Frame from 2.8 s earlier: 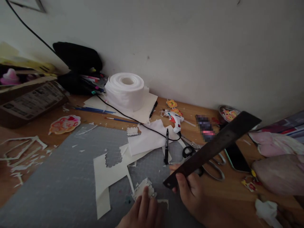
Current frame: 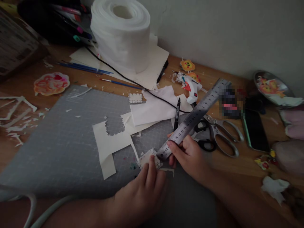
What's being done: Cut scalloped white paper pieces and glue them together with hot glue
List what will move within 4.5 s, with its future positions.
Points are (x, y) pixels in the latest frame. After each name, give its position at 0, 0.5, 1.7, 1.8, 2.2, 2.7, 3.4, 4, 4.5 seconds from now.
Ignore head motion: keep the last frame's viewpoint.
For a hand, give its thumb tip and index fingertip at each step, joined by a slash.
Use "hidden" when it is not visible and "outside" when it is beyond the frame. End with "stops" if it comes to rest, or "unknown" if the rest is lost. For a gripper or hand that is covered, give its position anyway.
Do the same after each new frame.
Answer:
steel ruler: (193, 119) (199, 116) (194, 119) stops
right hand: (168, 143)/(166, 140) (166, 145)/(168, 145) (168, 141)/(168, 139) (167, 141)/(167, 139) (165, 143)/(170, 146) (168, 142)/(168, 139) stops

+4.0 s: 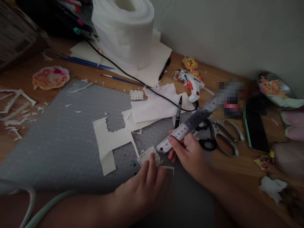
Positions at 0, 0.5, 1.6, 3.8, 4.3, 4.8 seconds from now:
steel ruler: (199, 118) (198, 118) (197, 117) (173, 125) (169, 120) (182, 127)
scalloped white paper piece: (150, 157) (150, 157) (150, 157) hidden hidden (156, 167)
right hand: (169, 138)/(169, 137) (168, 139)/(167, 137) (166, 141)/(166, 140) (171, 147)/(164, 141) (169, 147)/(162, 143) (176, 139)/(168, 134)

